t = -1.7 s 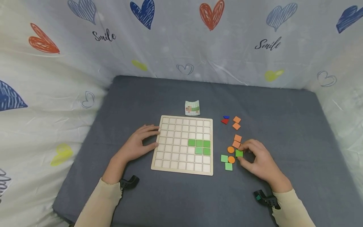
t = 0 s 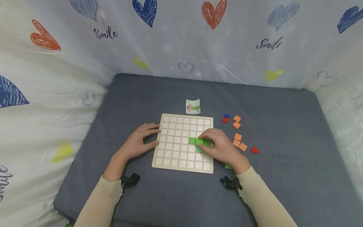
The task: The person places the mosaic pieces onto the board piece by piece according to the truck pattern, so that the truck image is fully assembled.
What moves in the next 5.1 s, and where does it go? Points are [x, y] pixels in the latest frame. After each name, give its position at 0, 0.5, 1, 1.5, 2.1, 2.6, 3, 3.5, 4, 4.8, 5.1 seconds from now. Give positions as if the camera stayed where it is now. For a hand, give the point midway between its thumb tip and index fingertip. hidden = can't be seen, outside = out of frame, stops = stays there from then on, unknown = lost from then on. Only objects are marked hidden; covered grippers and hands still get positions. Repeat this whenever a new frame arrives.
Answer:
green square tile: [199, 142] [185, 140] stops
right hand: [197, 144] [183, 142] [183, 141] [182, 142] [182, 142] [185, 138] [192, 137] [206, 143] [219, 153] [222, 159] [223, 159]

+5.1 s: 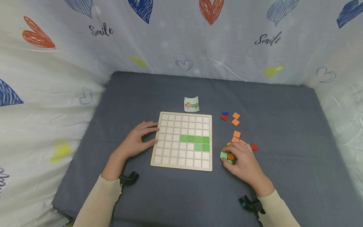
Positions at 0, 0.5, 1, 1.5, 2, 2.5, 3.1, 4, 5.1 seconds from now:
light green square tile: [223, 154] [221, 152] [207, 148] [196, 148] [186, 146] [183, 145] stops
right hand: [222, 156] [218, 154] [205, 150] [193, 149] [183, 147] [180, 146] [180, 147] [187, 146] [218, 160]

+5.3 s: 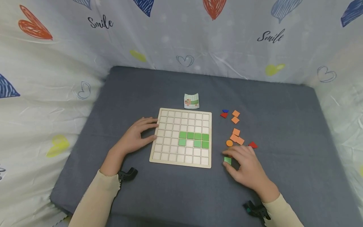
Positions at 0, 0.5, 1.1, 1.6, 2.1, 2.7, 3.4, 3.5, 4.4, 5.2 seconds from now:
light green square tile: [227, 161] [228, 161] [225, 157] [218, 152] [204, 146] [190, 143] stops
right hand: [222, 159] [225, 163] [223, 159] [216, 154] [201, 149] [187, 144] stops

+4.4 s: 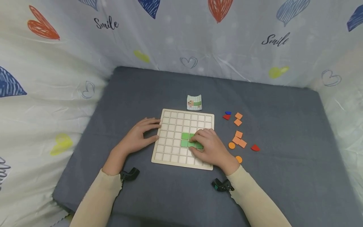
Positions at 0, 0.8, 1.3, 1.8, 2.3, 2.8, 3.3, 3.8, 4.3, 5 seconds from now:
orange square tile: [239, 115] [239, 115] [239, 115] [239, 115] [239, 117] [239, 116] [238, 117] [232, 115] [218, 117] [189, 134]
right hand: [188, 146] [188, 146] [204, 126] [231, 112] [235, 113] [236, 115] [237, 116] [230, 114] [216, 117] [187, 135]

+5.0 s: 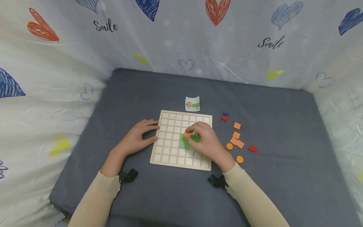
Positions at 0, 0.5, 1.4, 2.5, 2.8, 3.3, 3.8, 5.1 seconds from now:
orange square tile: [188, 134] [177, 141] [175, 144] stops
right hand: [185, 136] [174, 141] [172, 145] [173, 145] [176, 142] [196, 130] [226, 122] [236, 126]

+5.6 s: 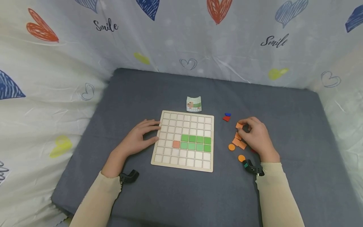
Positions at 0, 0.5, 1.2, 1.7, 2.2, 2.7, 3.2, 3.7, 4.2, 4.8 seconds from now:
orange square tile: [239, 126] [237, 126] [222, 124] [204, 128] [191, 130] [180, 134] [177, 136] stops
right hand: [237, 126] [235, 126] [220, 124] [202, 129] [189, 131] [176, 136] stops

